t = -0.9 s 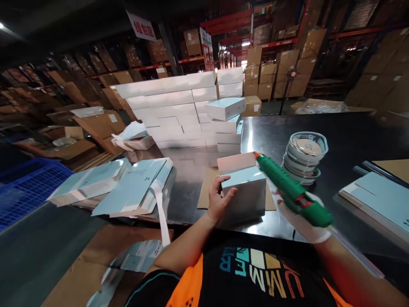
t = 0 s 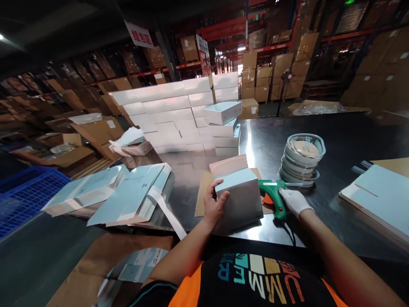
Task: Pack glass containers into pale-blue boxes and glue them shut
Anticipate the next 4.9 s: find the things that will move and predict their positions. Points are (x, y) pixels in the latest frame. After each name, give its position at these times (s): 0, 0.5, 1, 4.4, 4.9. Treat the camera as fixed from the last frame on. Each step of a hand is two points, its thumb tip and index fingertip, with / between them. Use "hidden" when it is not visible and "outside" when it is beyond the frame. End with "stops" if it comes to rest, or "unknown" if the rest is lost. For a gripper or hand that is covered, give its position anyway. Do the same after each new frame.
pale-blue box: (237, 198) (242, 197) (242, 197) (222, 98) (222, 98)
pale-blue box: (130, 194) (130, 194) (130, 194) (134, 186) (133, 184)
left hand: (227, 190)/(222, 181) (231, 196)/(227, 186) (233, 197)/(230, 185) (133, 182)/(123, 188) (125, 181)/(107, 184)
right hand: (275, 182)/(274, 192) (248, 179)/(244, 172) (254, 196)/(251, 185) unknown

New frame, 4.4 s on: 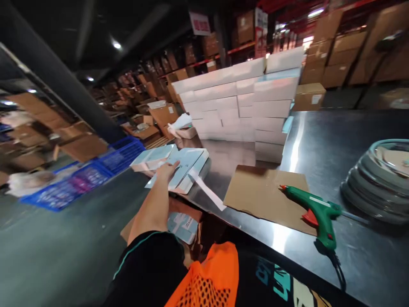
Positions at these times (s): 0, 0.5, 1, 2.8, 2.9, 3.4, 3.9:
pale-blue box: (181, 166) (183, 165) (258, 190) (289, 196) (282, 189) (292, 228) (292, 223)
left hand: (181, 163)/(174, 166) (176, 161)/(164, 160) (242, 187)/(241, 188) (272, 211)/(261, 183) (268, 203)/(252, 176) (277, 219)/(272, 204) (270, 236)/(243, 181)

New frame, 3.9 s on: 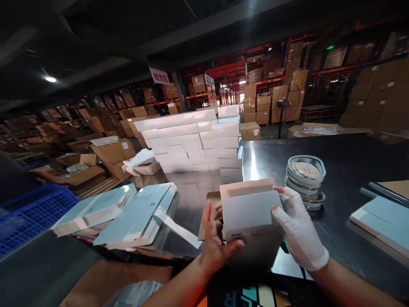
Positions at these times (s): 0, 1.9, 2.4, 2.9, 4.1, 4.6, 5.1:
green hot glue gun: hidden (251, 212) (280, 199) (282, 225) stops
pale-blue box: (251, 223) (243, 205) (239, 222) (253, 221) (246, 206) (286, 174) (292, 179)
lidded glass container: (305, 170) (305, 170) (305, 170) (305, 170) (306, 170) (313, 173) (349, 167)
left hand: (239, 241)/(211, 200) (239, 214)/(227, 200) (225, 208)/(215, 197) (239, 215)/(231, 201) (229, 199)/(225, 178) (271, 201)/(270, 194) (266, 205)/(255, 186)
right hand: (270, 200)/(270, 187) (255, 221)/(257, 224) (272, 200)/(270, 209) unknown

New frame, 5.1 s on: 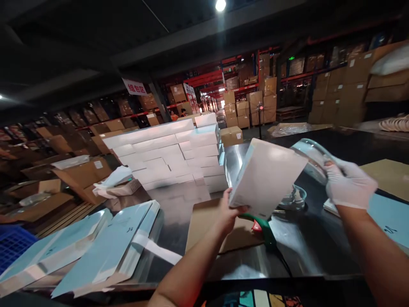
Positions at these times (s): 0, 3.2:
pale-blue box: (267, 179) (224, 229)
left hand: (247, 208)/(236, 190) (215, 223)/(211, 212)
right hand: (333, 161)/(331, 154) (264, 208)/(270, 221)

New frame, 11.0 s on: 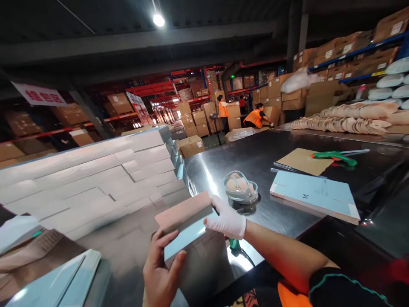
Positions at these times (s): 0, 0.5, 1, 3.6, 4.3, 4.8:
green hot glue gun: (234, 244) (234, 244) (234, 244) (208, 218) (228, 199) (198, 224)
pale-blue box: (195, 252) (195, 252) (143, 208) (176, 259) (178, 245) (185, 244)
left hand: (181, 246)/(171, 235) (176, 252)/(178, 242) (128, 234)/(80, 222) (167, 269)/(157, 261) (162, 249)/(158, 241) (183, 244)/(173, 235)

